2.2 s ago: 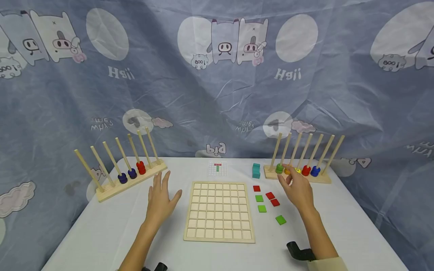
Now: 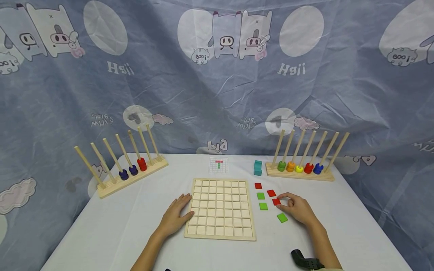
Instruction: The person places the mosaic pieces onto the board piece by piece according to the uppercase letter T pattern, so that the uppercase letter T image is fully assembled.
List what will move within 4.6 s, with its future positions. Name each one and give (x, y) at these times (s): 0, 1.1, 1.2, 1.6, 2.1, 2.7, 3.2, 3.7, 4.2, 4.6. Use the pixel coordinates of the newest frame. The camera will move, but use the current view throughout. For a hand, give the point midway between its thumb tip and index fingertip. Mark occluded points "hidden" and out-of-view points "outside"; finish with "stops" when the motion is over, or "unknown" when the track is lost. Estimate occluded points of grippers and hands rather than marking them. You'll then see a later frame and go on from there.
red square tile: (276, 202) (272, 199) (269, 199) (250, 196) (232, 189) (228, 190) stops
right hand: (283, 202) (278, 201) (275, 201) (255, 197) (237, 190) (233, 190) (233, 190) (235, 188) (253, 185) (262, 184)

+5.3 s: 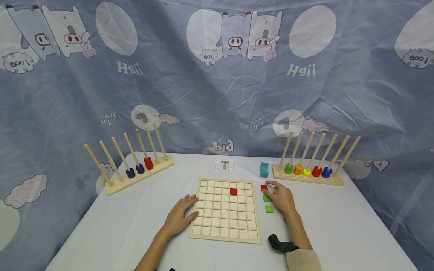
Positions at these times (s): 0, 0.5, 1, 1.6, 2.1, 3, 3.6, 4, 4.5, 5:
red square tile: (264, 187) (264, 187) (264, 188) (264, 188) (263, 187) (233, 186) (226, 187) stops
right hand: (269, 187) (269, 188) (269, 189) (270, 189) (268, 188) (238, 187) (230, 186) (230, 187) (231, 188) (240, 189)

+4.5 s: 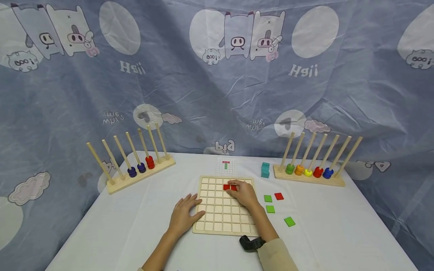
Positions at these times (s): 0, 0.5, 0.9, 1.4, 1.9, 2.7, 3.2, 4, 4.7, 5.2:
right hand: (232, 187) (241, 189) (263, 192) (277, 195) (279, 195) (282, 195) (282, 196) stops

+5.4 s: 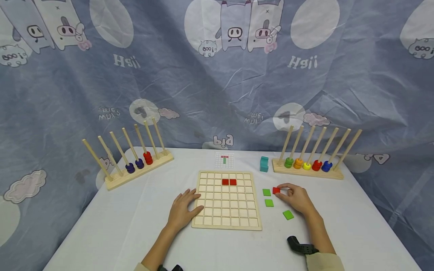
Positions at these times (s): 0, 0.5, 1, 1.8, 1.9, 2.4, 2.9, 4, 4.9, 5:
red square tile: (276, 190) (261, 190) (234, 188) (219, 181) stops
right hand: (282, 191) (266, 191) (239, 188) (223, 180) (223, 180) (223, 181) (223, 181) (268, 189) (272, 192) (273, 192)

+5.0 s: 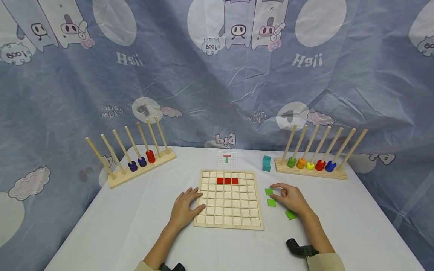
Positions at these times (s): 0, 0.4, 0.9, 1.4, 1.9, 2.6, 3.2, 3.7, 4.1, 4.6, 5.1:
green square tile: (269, 192) (269, 192) (269, 192) (269, 192) (269, 191) (260, 188) (235, 188) (228, 186) stops
right hand: (275, 192) (276, 192) (276, 192) (276, 193) (276, 192) (266, 190) (241, 189) (233, 187) stops

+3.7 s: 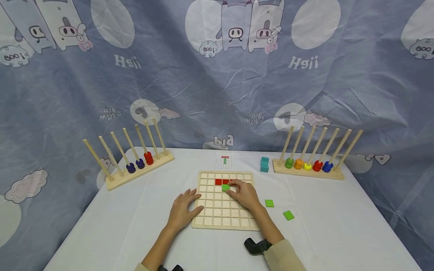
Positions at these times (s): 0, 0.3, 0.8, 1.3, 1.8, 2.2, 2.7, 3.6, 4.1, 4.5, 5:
right hand: (232, 188) (232, 188) (232, 188) (234, 189) (251, 195) (269, 199) (272, 200) stops

